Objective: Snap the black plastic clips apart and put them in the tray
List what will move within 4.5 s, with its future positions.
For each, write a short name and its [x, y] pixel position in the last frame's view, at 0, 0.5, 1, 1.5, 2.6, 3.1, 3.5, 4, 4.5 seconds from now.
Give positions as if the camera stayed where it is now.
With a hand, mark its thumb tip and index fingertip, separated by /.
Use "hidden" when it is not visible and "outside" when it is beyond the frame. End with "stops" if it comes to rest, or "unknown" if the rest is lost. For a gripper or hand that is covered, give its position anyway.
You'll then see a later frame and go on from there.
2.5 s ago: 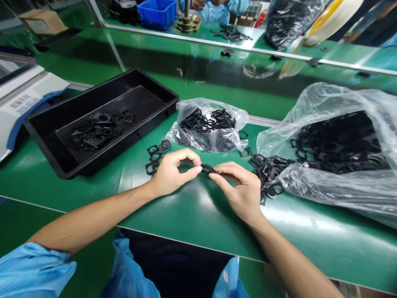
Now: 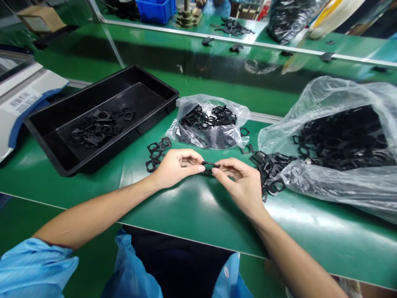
black plastic clip: [209, 167] [209, 168] [209, 172] [209, 174] [209, 178] [208, 172] [208, 168] stops
left hand: [207, 168]/[201, 164] [208, 168]/[205, 165] [207, 176]/[205, 170] [210, 173]/[203, 170] [208, 176]/[205, 171] [208, 173]/[206, 171] [209, 168]/[205, 164] stops
right hand: [209, 168]/[213, 167] [209, 172]/[213, 168] [210, 170]/[216, 176] [211, 172]/[217, 178] [207, 176]/[211, 168] [210, 175]/[208, 176] [210, 168]/[210, 170] [212, 166]/[208, 173] [213, 166]/[207, 176]

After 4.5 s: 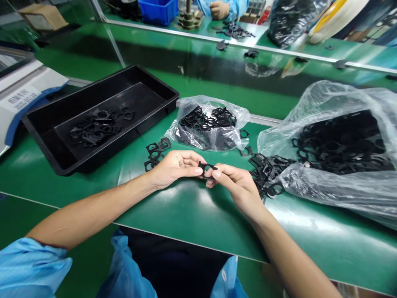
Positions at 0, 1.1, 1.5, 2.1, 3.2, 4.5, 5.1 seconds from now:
black plastic clip: [207, 171] [211, 174] [211, 172] [209, 172] [207, 171] [93, 122] [102, 123]
black plastic clip frame: hidden hidden hidden hidden hidden [244, 154] [214, 170]
left hand: [206, 172]/[204, 164] [208, 178]/[208, 174] [207, 170]/[204, 167] [206, 169]/[205, 165] [203, 168]/[202, 162] [103, 120]/[108, 117] [170, 146]/[173, 140]
right hand: [212, 168]/[205, 177] [211, 167]/[209, 175] [211, 168]/[209, 174] [212, 170]/[213, 168] [203, 181]/[203, 164] [243, 155]/[242, 161] [222, 166]/[219, 171]

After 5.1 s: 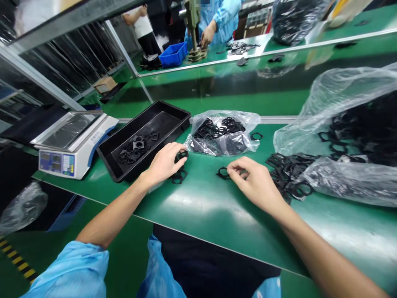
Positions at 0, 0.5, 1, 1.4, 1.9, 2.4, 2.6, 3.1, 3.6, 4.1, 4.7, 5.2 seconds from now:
black plastic clip frame: [224, 173] [221, 168] [220, 176] [222, 176] [227, 179] [217, 171] stops
black plastic ring insert: [182, 155] [209, 162] [206, 159] [207, 160] [206, 160] [212, 170] [213, 170] [213, 171] [213, 172] [213, 172] [216, 168] [216, 168]
left hand: [184, 156]/[187, 151] [213, 168]/[214, 159] [209, 161]/[207, 155] [209, 163]/[208, 156] [209, 164]/[208, 156] [215, 175]/[216, 166] [215, 175]/[216, 166] [216, 175]/[218, 165] [216, 177]/[218, 166] [213, 174]/[218, 168] [212, 169]/[212, 168] [211, 169]/[211, 167]
right hand: [230, 168]/[229, 173] [222, 168]/[228, 169] [226, 172]/[223, 167] [221, 178]/[219, 177] [231, 180]/[223, 176] [215, 175]/[217, 166] [216, 175]/[218, 164] [214, 176]/[219, 164] [214, 178]/[219, 166] [213, 176]/[217, 168] [221, 170]/[222, 165] [218, 171]/[220, 170]

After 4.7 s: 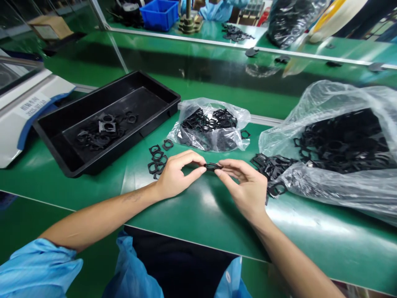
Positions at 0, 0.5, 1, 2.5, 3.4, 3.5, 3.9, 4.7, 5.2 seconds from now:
right hand: [216, 169]/[217, 163] [212, 170]/[213, 168] [213, 170]/[212, 171] [215, 173]/[213, 172] [215, 173]/[214, 173] stops

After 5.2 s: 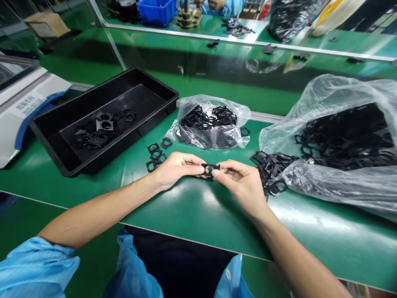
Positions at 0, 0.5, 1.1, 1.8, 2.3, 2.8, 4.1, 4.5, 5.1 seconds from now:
right hand: [209, 172]/[215, 170] [211, 168]/[216, 170] [214, 167]/[218, 167] [213, 167]/[214, 167] [212, 168]/[208, 160] [212, 167]/[210, 170] [213, 167]/[213, 164] stops

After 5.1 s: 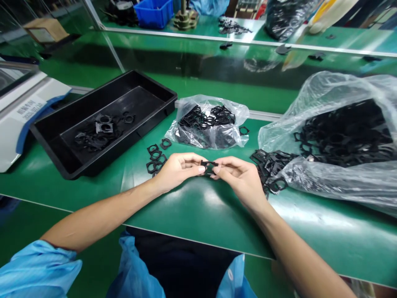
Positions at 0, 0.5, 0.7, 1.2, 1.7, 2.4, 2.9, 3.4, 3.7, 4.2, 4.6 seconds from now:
black plastic clip frame: [209, 168] [209, 172] [210, 170] [210, 170] [207, 169] [205, 170] [210, 166] [207, 167] [207, 168] [205, 166] [131, 117]
black plastic ring insert: [209, 168] [209, 172] [210, 170] [210, 170] [207, 169] [205, 170] [210, 166] [207, 167] [207, 168] [205, 166] [131, 117]
left hand: [209, 170]/[207, 165] [210, 175]/[205, 170] [210, 174]/[207, 167] [209, 173]/[206, 168] [206, 168]/[203, 163] [208, 167]/[204, 163] [207, 166]/[203, 163] [206, 165]/[202, 164] [205, 166]/[204, 165] [203, 164]/[201, 162] [125, 118]/[124, 111]
right hand: [211, 166]/[214, 165] [209, 168]/[212, 167] [212, 166]/[216, 164] [212, 167]/[214, 165] [209, 168]/[214, 167] [205, 180]/[204, 168] [211, 166]/[212, 164] [209, 168]/[211, 167] [209, 169]/[210, 166] [222, 168]/[223, 163] [258, 153]/[255, 147]

